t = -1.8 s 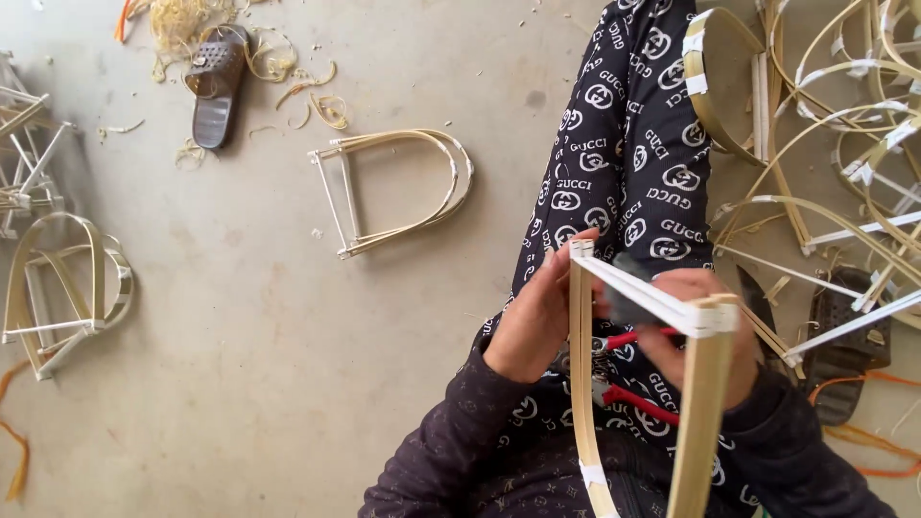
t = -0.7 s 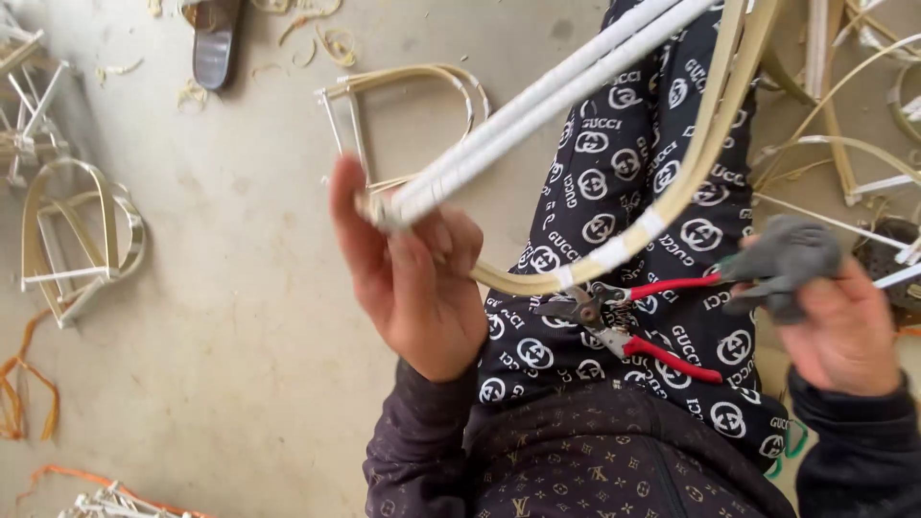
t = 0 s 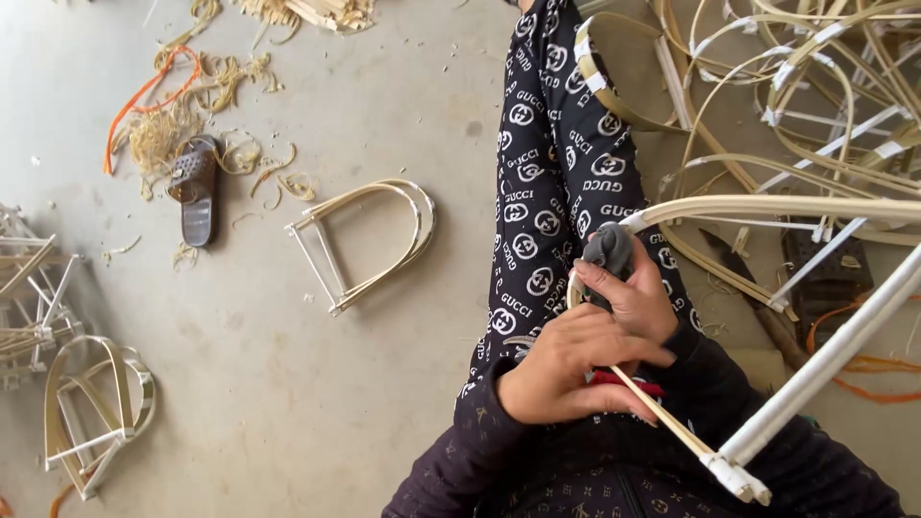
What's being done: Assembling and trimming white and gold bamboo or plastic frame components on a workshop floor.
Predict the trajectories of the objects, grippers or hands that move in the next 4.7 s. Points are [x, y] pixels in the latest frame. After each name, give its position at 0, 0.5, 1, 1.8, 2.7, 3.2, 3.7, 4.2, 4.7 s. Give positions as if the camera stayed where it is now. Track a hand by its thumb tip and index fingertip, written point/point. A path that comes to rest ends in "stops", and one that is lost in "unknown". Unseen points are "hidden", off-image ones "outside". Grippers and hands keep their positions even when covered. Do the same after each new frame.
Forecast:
D-shaped bamboo frame: [734, 309] [746, 321] [603, 209] [620, 192] [550, 206] [509, 211] [617, 273] [640, 368] [619, 371]
gray cloth: [607, 255] [601, 268] [640, 229] hidden [701, 91] [547, 208] stops
left hand: [649, 424]/[656, 364] [708, 455]/[685, 421] [534, 353]/[564, 352] [574, 338]/[594, 355] [468, 277]/[499, 310] [414, 250]/[436, 245] [524, 315]/[518, 264] [619, 382]/[627, 331] [613, 379]/[608, 336]
right hand: [583, 267]/[593, 246] [579, 286]/[580, 257] [623, 249]/[614, 212] [566, 241]/[583, 246] [655, 113]/[674, 96] [580, 262]/[593, 177] [645, 309]/[674, 296] [662, 380]/[634, 345] [653, 385]/[629, 362]

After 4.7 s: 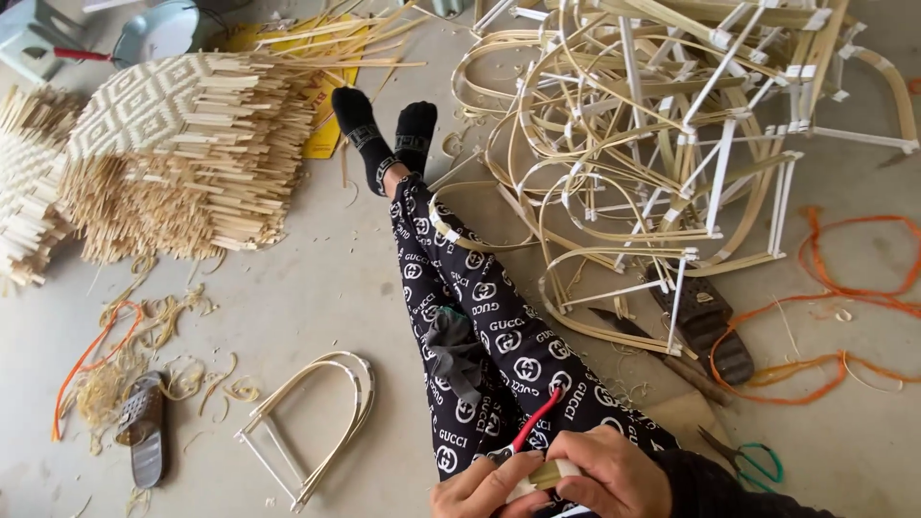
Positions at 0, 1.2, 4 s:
D-shaped bamboo frame: [547, 482] [545, 517] [589, 496]
left hand: [550, 492]/[531, 451] outside unknown
right hand: [565, 486]/[555, 470] [584, 491]/outside [646, 426]/[635, 445]

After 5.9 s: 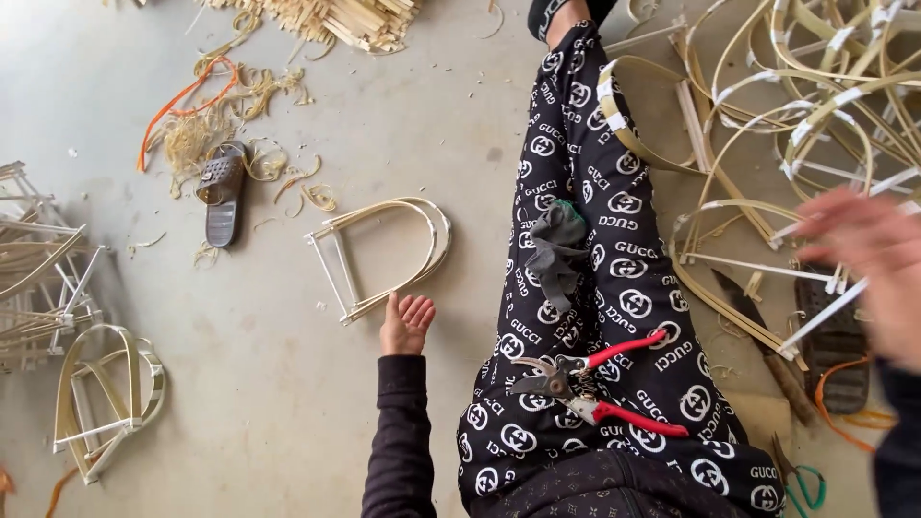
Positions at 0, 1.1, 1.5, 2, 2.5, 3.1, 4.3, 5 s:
D-shaped bamboo frame: [377, 258] [510, 266] [489, 347] [519, 461] [597, 490] [563, 497] [564, 502] outside
red-handled pruning shears: [587, 386] [587, 386] [587, 386] [613, 393] [644, 389] [647, 413] [635, 415] [651, 331]
left hand: [391, 294]/[408, 297] [454, 268]/[469, 256] [443, 264]/[450, 228] [535, 350]/[563, 332] [576, 385]/[597, 368] [575, 397]/[601, 380] [578, 406]/[605, 393] outside
right hand: [832, 234]/[819, 216] [607, 351]/[603, 325] [571, 483]/[549, 426] [631, 418]/[599, 343] [666, 419]/[643, 349] [678, 465]/[637, 358] [641, 427]/[636, 383] [619, 363]/[610, 342]

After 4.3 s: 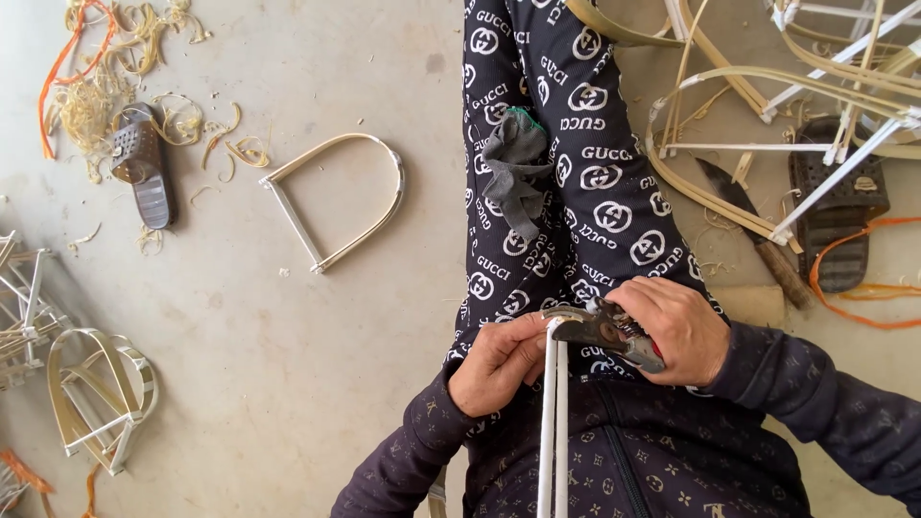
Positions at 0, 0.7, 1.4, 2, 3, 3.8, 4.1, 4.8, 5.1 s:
D-shaped bamboo frame: [553, 424] [637, 454] [610, 434] [562, 403] [576, 217] [442, 253] [526, 248] [561, 252] [480, 232]
gray cloth: [515, 168] [515, 168] [515, 168] [515, 168] [515, 168] [516, 179] [480, 163] [522, 324] [620, 230]
red-handled pruning shears: [612, 334] [624, 247] [773, 228] [630, 296] [626, 395] stops
left hand: [549, 340]/[576, 320] outside/[633, 497] [625, 334]/[658, 313] [523, 293]/[541, 262] [380, 258]/[454, 254] [459, 328]/[469, 313] [475, 305]/[493, 278] [470, 294]/[496, 276] [474, 291]/[502, 273]
right hand: [620, 343]/[611, 301] [588, 286]/[578, 264] [702, 259]/[699, 221] [649, 336]/[630, 253] [722, 197]/[712, 139] [527, 186]/[520, 166] [494, 184]/[482, 159] [536, 320]/[525, 311] [631, 200]/[615, 177]

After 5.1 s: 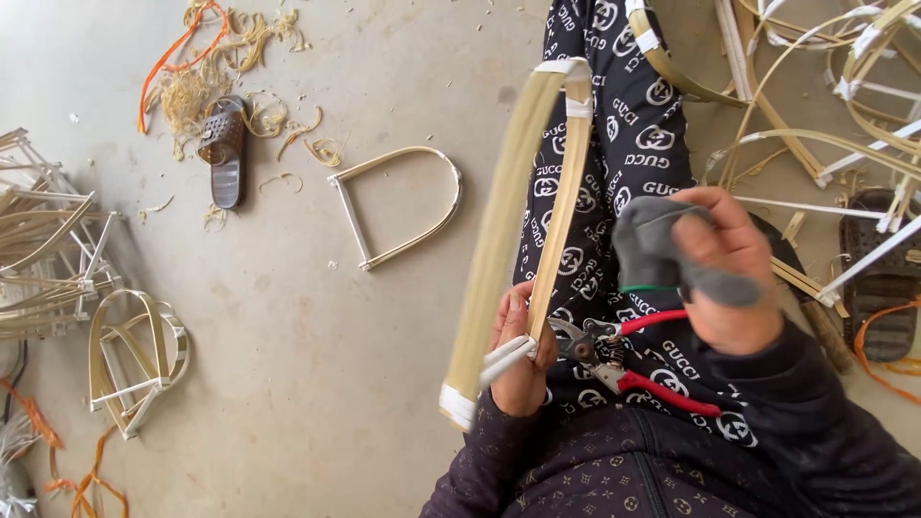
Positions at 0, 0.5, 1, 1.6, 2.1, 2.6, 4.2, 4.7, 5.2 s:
D-shaped bamboo frame: [525, 245] [616, 271] [619, 273] [600, 240] [629, 241] [637, 207] hidden hidden hidden
D-shaped bamboo frame: [396, 206] [396, 206] [396, 206] [396, 206] [396, 206] [396, 206] [396, 206] [413, 188] [504, 272]
gray cloth: [669, 252] [611, 240] [611, 232] hidden hidden [625, 247] hidden [700, 226] [732, 240]
left hand: [512, 300]/[541, 286] [551, 318]/[578, 308] [551, 326]/[578, 323] [599, 340]/[589, 329] [594, 363]/[590, 354] [578, 343]/[592, 342] [402, 253]/[422, 254] [436, 232]/[457, 243] [527, 248]/[541, 264]
right hand: [681, 227]/[667, 205] [592, 228]/[641, 204] [608, 202]/[631, 199] [563, 232]/[560, 243] [566, 237]/[577, 237] [602, 241]/[614, 209] [805, 176]/[795, 180] [664, 230]/[651, 203] [698, 240]/[681, 205]

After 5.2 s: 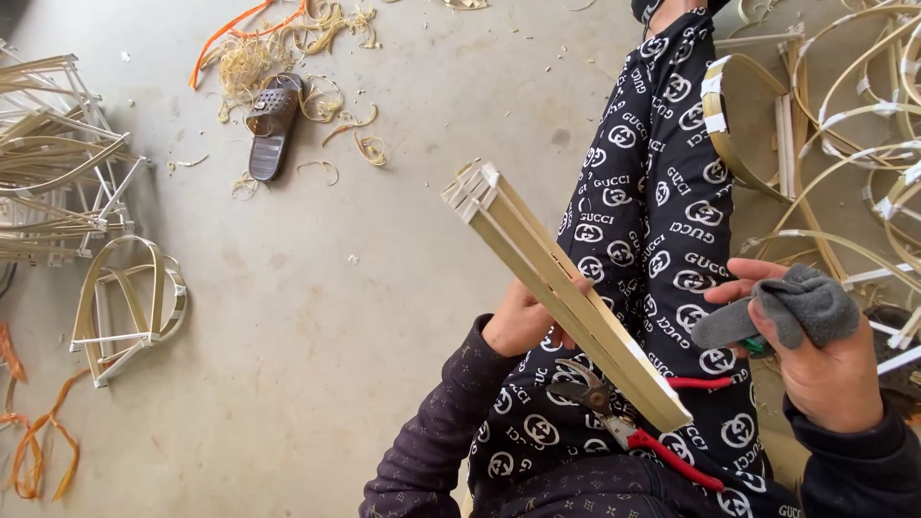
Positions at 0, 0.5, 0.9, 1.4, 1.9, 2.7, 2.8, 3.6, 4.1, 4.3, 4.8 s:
D-shaped bamboo frame: [568, 295] [677, 283] [686, 372] [517, 394] [588, 431] [618, 439] [617, 443] [623, 450] [563, 357] [595, 314] [670, 447]
gray cloth: [784, 309] [809, 300] [768, 301] [718, 242] [634, 237] stops
red-handled pruning shears: [626, 410] [626, 410] [626, 410] [626, 410] [629, 399] [758, 369] [665, 373] [663, 388] [758, 337] [759, 305] [709, 332]
left hand: [577, 277]/[585, 295] [550, 283]/[552, 256] [642, 372]/[686, 376] [567, 309]/[586, 282] [582, 338]/[604, 323] [606, 357]/[627, 348] [604, 358]/[626, 348] [615, 374]/[636, 365] [491, 276]/[497, 240] [528, 364]/[523, 301] [666, 345]/[683, 314]
right hand: [753, 302]/[738, 265] [781, 286]/[765, 261] [744, 301]/[727, 266] [704, 255]/[712, 207] [638, 427]/[627, 338] [723, 376]/[734, 328] [687, 400]/[677, 332] [665, 397]/[667, 348] [702, 354]/[704, 336] [702, 334]/[694, 299] [664, 361]/[663, 330]

